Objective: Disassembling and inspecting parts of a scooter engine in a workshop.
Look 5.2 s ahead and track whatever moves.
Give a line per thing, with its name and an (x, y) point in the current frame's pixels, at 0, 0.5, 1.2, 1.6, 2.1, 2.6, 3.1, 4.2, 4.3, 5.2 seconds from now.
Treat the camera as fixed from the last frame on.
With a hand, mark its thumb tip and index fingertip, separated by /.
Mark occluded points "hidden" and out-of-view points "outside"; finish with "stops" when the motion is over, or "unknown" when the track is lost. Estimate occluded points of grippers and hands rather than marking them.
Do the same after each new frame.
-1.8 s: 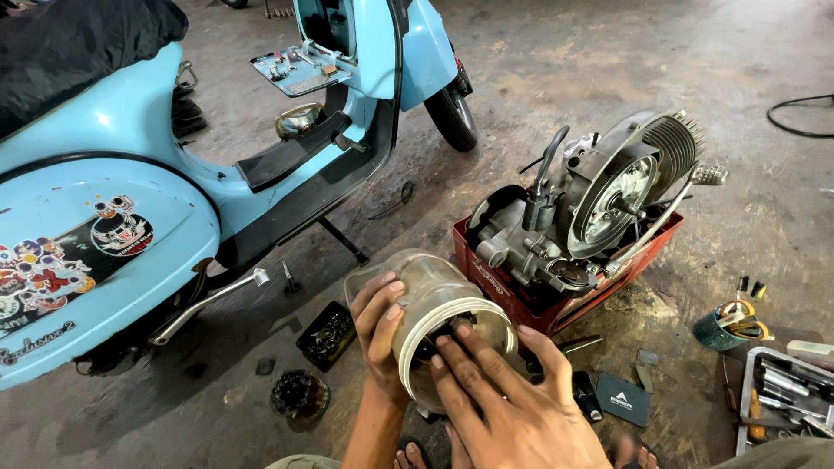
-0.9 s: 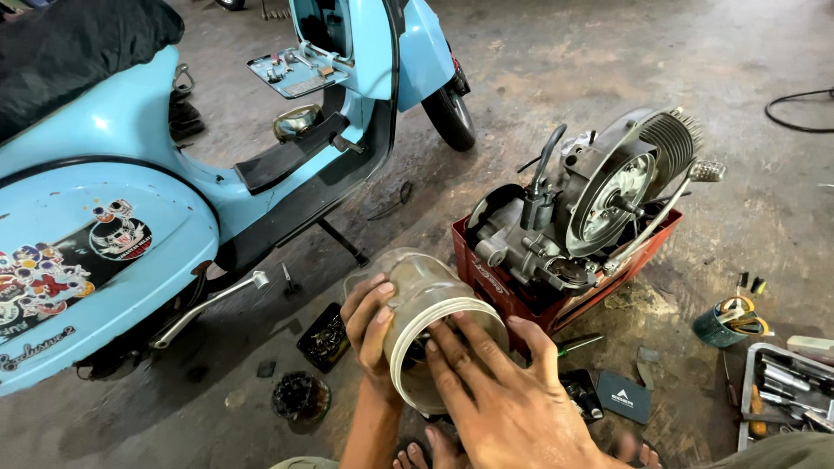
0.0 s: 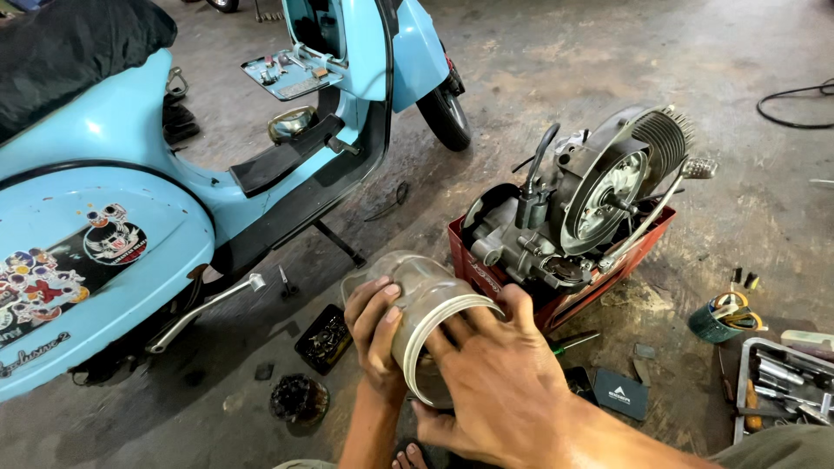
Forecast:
clear plastic jar of nuts and bolts: (433, 322) (439, 326) (440, 327) (438, 329) (444, 330) (444, 331) (443, 333) (442, 337) (445, 338) (439, 346)
left hand: (411, 331)/(395, 313) (419, 330)/(409, 317) (415, 329)/(405, 317) (421, 328)/(408, 318) (424, 332)/(417, 321) (425, 326)/(416, 321) (425, 329)/(420, 320) (419, 335)/(408, 324) (438, 329)/(412, 324) (399, 361)/(393, 350)
right hand: (408, 415)/(433, 334) (429, 426)/(443, 339) (447, 426)/(450, 342) (462, 425)/(453, 345) (461, 436)/(471, 356) (457, 427)/(458, 340) (467, 432)/(467, 355) (470, 443)/(473, 352) (466, 435)/(455, 349) (459, 447)/(443, 380)

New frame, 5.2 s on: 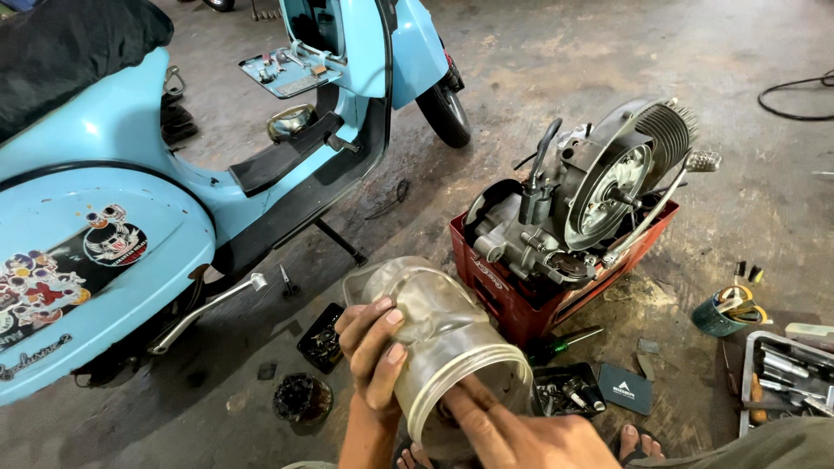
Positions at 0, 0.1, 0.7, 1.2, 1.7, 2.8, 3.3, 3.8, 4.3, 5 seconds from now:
clear plastic jar of nuts and bolts: (446, 347) (444, 348) (451, 355) (429, 314) (410, 301) (404, 312) (403, 307) (413, 330) (406, 330) (414, 335)
left hand: (405, 363)/(399, 351) (404, 361)/(398, 349) (438, 340)/(409, 352) (429, 308)/(367, 294) (354, 277)/(414, 263) (340, 296)/(393, 275) (347, 296)/(395, 279) (342, 321)/(396, 293) (340, 328)/(404, 289) (348, 338)/(404, 293)
right hand: (466, 449)/(449, 380) (497, 438)/(455, 379) (536, 387)/(532, 390) (482, 304)/(466, 256) (460, 314)/(453, 260) (463, 378)/(433, 305) (449, 375)/(454, 348) (469, 400)/(426, 314) (460, 334)/(457, 327) (442, 437)/(454, 350)

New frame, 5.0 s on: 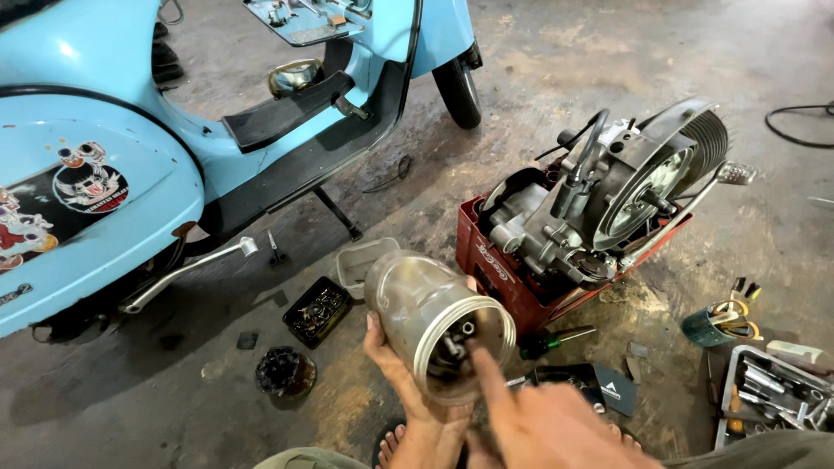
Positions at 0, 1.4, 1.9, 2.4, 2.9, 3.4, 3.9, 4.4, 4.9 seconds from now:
clear plastic jar of nuts and bolts: (439, 323) (435, 329) (427, 334) (433, 330) (433, 331) (426, 338) stops
left hand: (370, 321)/(428, 276) (369, 335)/(387, 315) (432, 422)/(429, 396) (360, 330)/(444, 275) (429, 420)/(372, 353) (433, 425)/(399, 425) (407, 441)/(403, 423) (391, 408)/(404, 388) (378, 370)/(410, 346)
right hand: (464, 434)/(477, 342) (493, 446)/(461, 337) (447, 449)/(425, 361) (485, 447)/(495, 342) (467, 452)/(457, 356) (460, 426)/(453, 358) (450, 449)/(461, 342) (461, 458)/(450, 356) (466, 435)/(462, 332)

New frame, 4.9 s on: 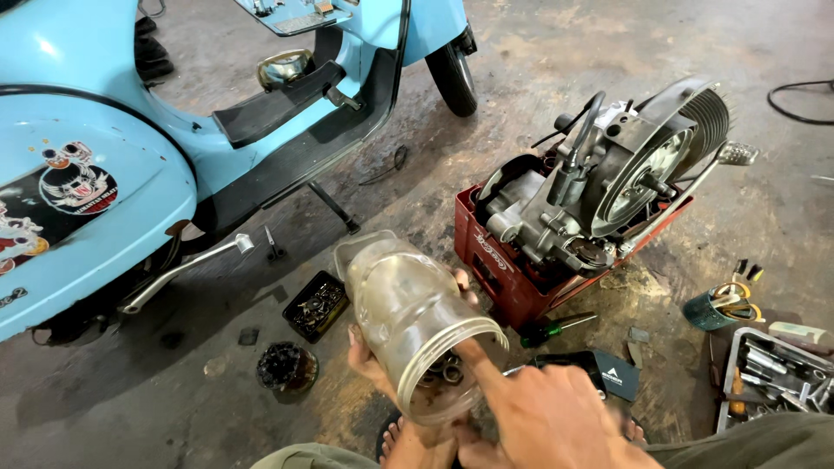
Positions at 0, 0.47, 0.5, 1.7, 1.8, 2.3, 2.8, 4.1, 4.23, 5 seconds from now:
clear plastic jar of nuts and bolts: (424, 328) (416, 319) (416, 319) (418, 320) (417, 318) (440, 286) (420, 309) (410, 309) stops
left hand: (376, 367)/(408, 342) (353, 343)/(407, 308) (354, 343)/(410, 306) (373, 339)/(414, 324) (371, 321)/(418, 306) (367, 277)/(432, 265) (357, 273)/(406, 268) (349, 271)/(408, 263) (349, 271)/(410, 263) (338, 275)/(402, 270)
right hand: (464, 433)/(458, 328) (450, 407)/(456, 321) (451, 413)/(452, 325) (431, 408)/(431, 334) (450, 390)/(448, 328) (480, 283)/(460, 274) (456, 340)/(446, 311) (445, 396)/(438, 375) (416, 401)/(407, 364) (423, 406)/(403, 346)

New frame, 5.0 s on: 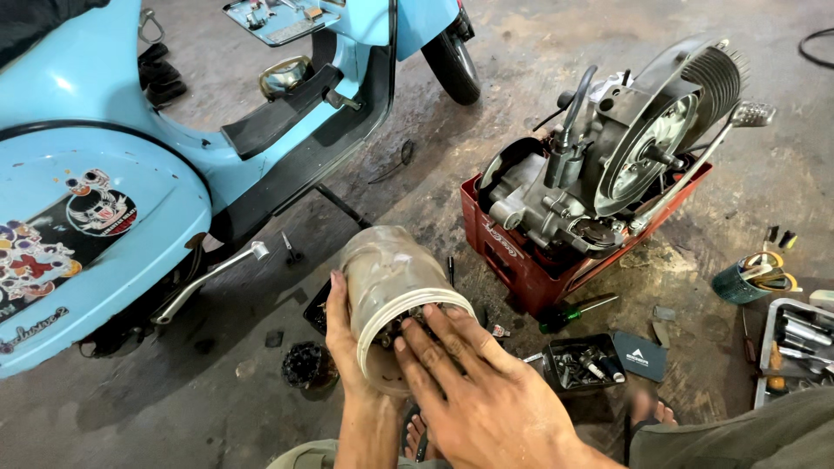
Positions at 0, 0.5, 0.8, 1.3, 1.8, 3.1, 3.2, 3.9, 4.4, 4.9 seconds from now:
clear plastic jar of nuts and bolts: (405, 305) (410, 305) (409, 285) (411, 280) (410, 282) (407, 281) (407, 281) (415, 286) (404, 288) (404, 293)
left hand: (335, 278)/(401, 268) (340, 275)/(397, 263) (346, 274)/(386, 260) (354, 277)/(385, 262) (353, 278)/(387, 261) (360, 271)/(387, 259) (351, 275)/(371, 256) (353, 291)/(354, 272) (342, 288)/(340, 274) (338, 282)/(343, 276)
right hand: (424, 400)/(402, 344) (411, 390)/(385, 339) (415, 339)/(367, 306) (427, 339)/(400, 337) (423, 340)/(406, 342) (379, 311)/(378, 287) (385, 312)/(378, 279) (403, 316)/(377, 275) (388, 317)/(366, 285) (372, 317)/(379, 293)

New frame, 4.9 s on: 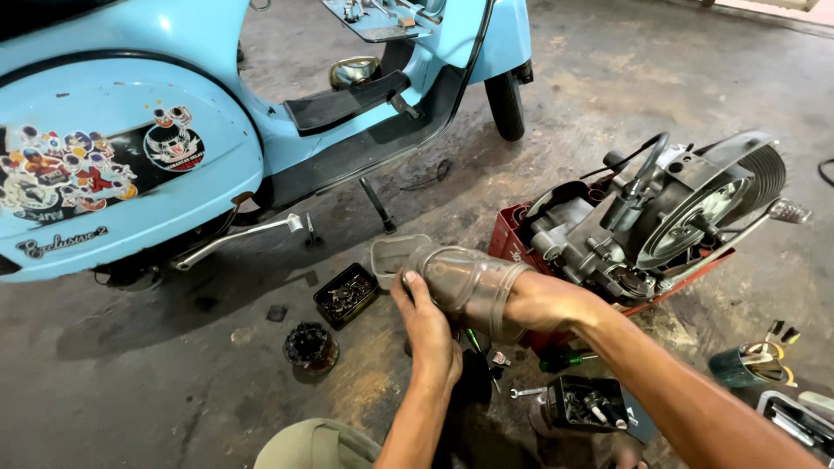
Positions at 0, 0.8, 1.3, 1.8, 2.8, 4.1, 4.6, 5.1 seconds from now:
clear plastic jar of nuts and bolts: (469, 288) (405, 339) (381, 375) (383, 377) (383, 377) hidden hidden hidden
small metal nut: hidden (432, 319) (456, 333) (504, 264) (581, 214) hidden hidden hidden
left hand: (409, 263)/(403, 261) (377, 329)/(393, 327) (375, 385)/(373, 383) (382, 287)/(387, 280) (580, 211)/(583, 212) (635, 192)/(631, 190) (634, 200)/(630, 192) (628, 200)/(626, 193)
right hand: (448, 299)/(443, 283) (426, 329)/(432, 321) (456, 338)/(461, 334) (502, 268)/(504, 270) (665, 274)/(666, 264) (669, 249)/(677, 214) (666, 250)/(669, 217) (674, 247)/(675, 213)

